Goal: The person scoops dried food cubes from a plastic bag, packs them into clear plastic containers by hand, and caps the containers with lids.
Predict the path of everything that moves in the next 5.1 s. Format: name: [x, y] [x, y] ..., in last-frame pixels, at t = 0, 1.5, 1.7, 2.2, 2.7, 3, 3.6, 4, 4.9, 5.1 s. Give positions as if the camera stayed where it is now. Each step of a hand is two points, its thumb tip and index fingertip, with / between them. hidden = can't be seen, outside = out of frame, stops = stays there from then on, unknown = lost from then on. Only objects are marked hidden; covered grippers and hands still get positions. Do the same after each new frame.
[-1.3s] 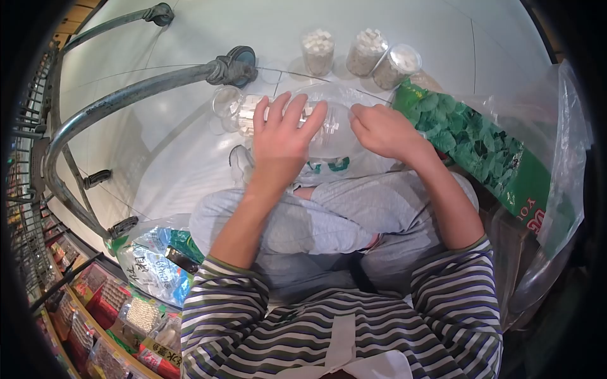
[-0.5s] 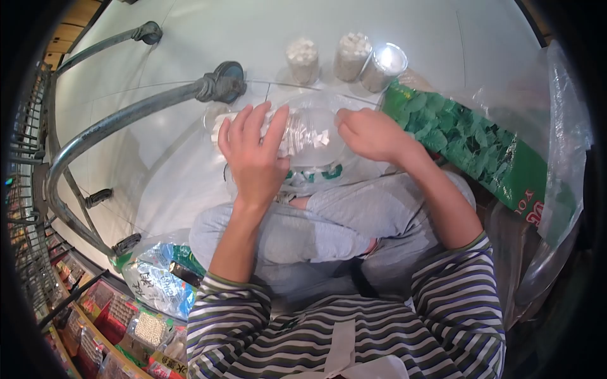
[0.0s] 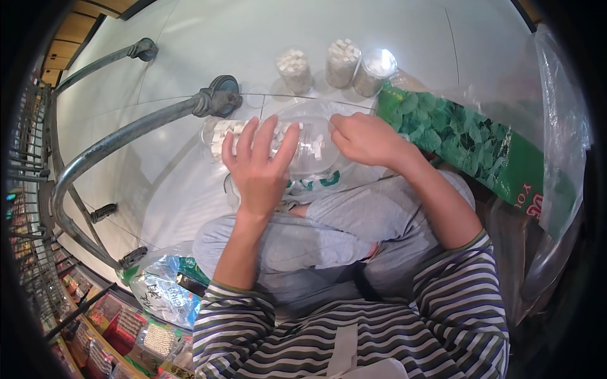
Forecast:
clear plastic jar of white cubes: [260, 141] [263, 139] [260, 141] [261, 138] [253, 140] [253, 139] [195, 136] [276, 173] [231, 165] [227, 170]
translucent plastic scoop: [311, 144] [314, 138] [314, 138] [314, 137] [312, 136] [312, 136] [299, 122] [270, 94] [214, 115] [208, 112]
left hand: [274, 159]/[290, 124] [275, 153]/[290, 120] [276, 156]/[286, 119] [276, 155]/[290, 120] [271, 155]/[275, 118] [273, 150]/[268, 116] [222, 138]/[183, 127] [286, 193]/[265, 142] [245, 193]/[217, 142] [243, 193]/[212, 140]
right hand: [335, 130]/[343, 133] [339, 127]/[348, 130] [339, 126]/[347, 129] [340, 126]/[347, 129] [340, 125]/[348, 129] [340, 123]/[347, 128] [345, 109]/[352, 113] [310, 73]/[316, 79] [220, 76]/[244, 71] [210, 71]/[235, 60]

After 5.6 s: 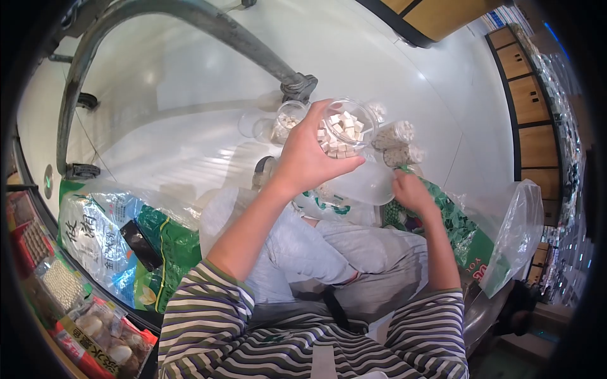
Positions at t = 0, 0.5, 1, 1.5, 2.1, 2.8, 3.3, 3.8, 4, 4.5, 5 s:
clear plastic jar of white cubes: [341, 131] [341, 125] [318, 137] [317, 129] [376, 187] [365, 198] [356, 191] [361, 191] [363, 188] [367, 150] [374, 155]
translucent plastic scoop: [365, 182] [337, 192] [379, 195] stops
translucent round lid: [251, 123] [251, 123] [251, 123] [243, 129] [413, 163] [384, 173] [369, 179] [364, 184] [363, 182] [370, 171] [391, 158]
left hand: [360, 158]/[340, 107] [367, 147]/[335, 98] [341, 157]/[318, 93] [340, 152]/[315, 89] [389, 210]/[389, 167] [383, 205]/[380, 169] [373, 202]/[364, 170] [368, 206]/[363, 174] [369, 199]/[362, 168] [380, 173]/[369, 122] [351, 135]/[343, 141]
right hand: [395, 181]/[398, 182] [363, 189]/[366, 190] [250, 156]/[237, 137] [245, 152]/[237, 128] [428, 183]/[428, 160] [391, 193]/[398, 173] [377, 180]/[377, 163] [374, 174]/[376, 165] [377, 165]/[373, 165] [377, 155]/[355, 151] [412, 158]/[410, 143]

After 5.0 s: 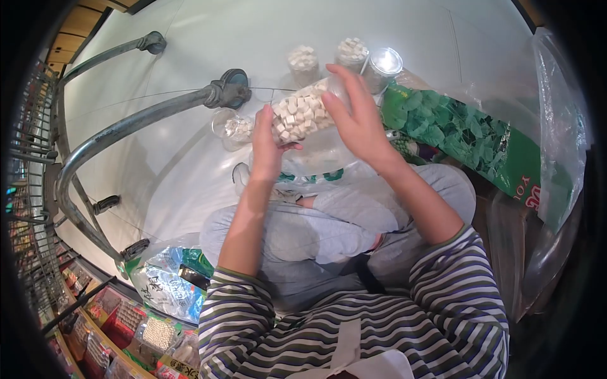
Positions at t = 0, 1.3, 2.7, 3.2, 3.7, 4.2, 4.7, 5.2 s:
clear plastic jar of white cubes: [303, 112] [299, 111] [300, 116] [309, 111] [327, 98] [324, 96] [262, 90] [257, 93]
translucent round lid: [337, 97] [340, 105] [283, 98] [315, 101] [339, 68] [330, 85] [258, 77] [251, 84]
left hand: [268, 109]/[282, 112] [270, 106]/[269, 100] [298, 125]/[323, 130] [261, 108]/[291, 109] [281, 111]/[316, 127] [303, 126]/[301, 119] [332, 165]/[329, 158] [333, 167]/[332, 156]
right hand: [332, 90]/[330, 71] [321, 90]/[319, 93] [296, 148]/[295, 78] [297, 147]/[305, 73] [311, 105]/[339, 49] [311, 113]/[335, 62] [253, 101]/[258, 54] [245, 101]/[255, 64]

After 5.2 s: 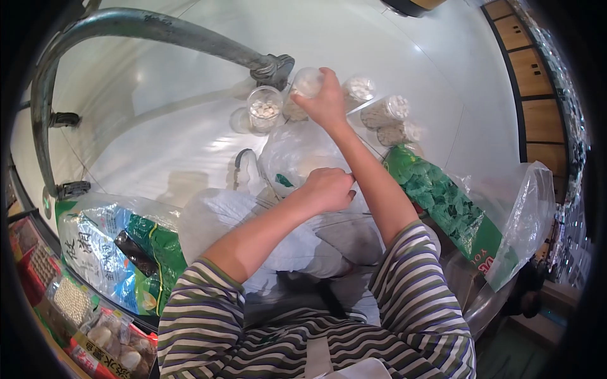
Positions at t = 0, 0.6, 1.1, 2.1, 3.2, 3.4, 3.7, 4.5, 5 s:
clear plastic jar of white cubes: [384, 111] [384, 111] [401, 126] [357, 178] [362, 172] [353, 150] [343, 144] [321, 130] [329, 141]
translucent plastic scoop: [355, 184] [355, 184] [355, 184] [355, 184] [355, 184] [355, 184] [355, 184] [350, 180] [383, 162]
translucent round lid: [397, 106] [397, 106] [421, 118] [369, 174] [405, 146] [387, 136] [366, 134] stops
left hand: [350, 195]/[348, 184] [346, 193]/[341, 185] [358, 183]/[349, 165] [362, 203]/[365, 163] [362, 206]/[373, 162] [368, 180]/[363, 134] [364, 157]/[348, 117] [336, 139]/[323, 105] [325, 159]/[347, 120]
right hand: [294, 94]/[323, 68] [387, 101]/[399, 77] [411, 123]/[420, 98] [367, 190]/[373, 156] [409, 157]/[407, 124] [379, 129]/[388, 126] [364, 140]/[375, 136] [380, 185]/[378, 178] [397, 175]/[395, 167]

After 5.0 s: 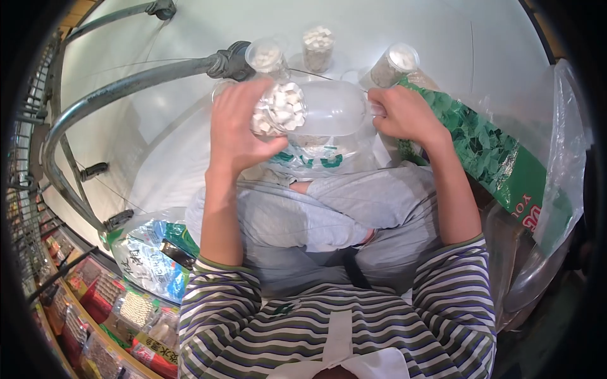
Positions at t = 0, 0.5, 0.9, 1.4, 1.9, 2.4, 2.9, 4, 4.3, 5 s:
clear plastic jar of white cubes: [270, 109] [275, 115] [268, 112] [261, 108] [266, 107] [264, 104] [262, 105] [252, 104] [260, 98] [259, 101]
left hand: [274, 128]/[270, 82] [287, 137]/[298, 95] [288, 134]/[304, 97] [278, 128]/[297, 91] [282, 128]/[304, 95] [281, 123]/[303, 89] [280, 123]/[302, 91] [270, 118]/[271, 78] [282, 114]/[303, 82] [279, 116]/[302, 84]
right hand: [385, 116]/[382, 108] [371, 121]/[371, 112] [366, 123]/[366, 113] [365, 122]/[362, 113] [364, 121]/[365, 111] [365, 121]/[366, 111] stops

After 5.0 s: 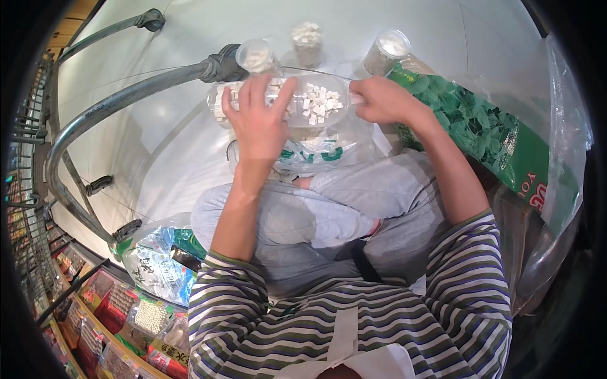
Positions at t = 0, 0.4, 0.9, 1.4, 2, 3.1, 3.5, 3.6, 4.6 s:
clear plastic jar of white cubes: [252, 100] [256, 102] [250, 99] [311, 151] [320, 161] [252, 113] [265, 113] [277, 115] [311, 139]
translucent plastic scoop: [318, 100] [327, 96] [316, 93] [236, 106] [237, 115] [285, 148] [285, 148] [285, 148] hidden
translucent round lid: [347, 67] [347, 67] [347, 67] [347, 67] [347, 67] [347, 67] [344, 63] [341, 62] [330, 122]
left hand: [273, 114]/[293, 80] [275, 117]/[291, 80] [266, 114]/[245, 74] [325, 171]/[302, 110] [328, 182]/[322, 123] [271, 126]/[244, 82] [291, 132]/[256, 84] [299, 133]/[264, 87] [318, 148]/[312, 99]
right hand: [364, 108]/[362, 100] [363, 108]/[364, 98] [365, 105]/[364, 97] [334, 108]/[347, 98] [332, 119]/[347, 109] [352, 72]/[335, 63] [353, 77]/[335, 59] [346, 76]/[330, 50] [339, 148]/[332, 112]

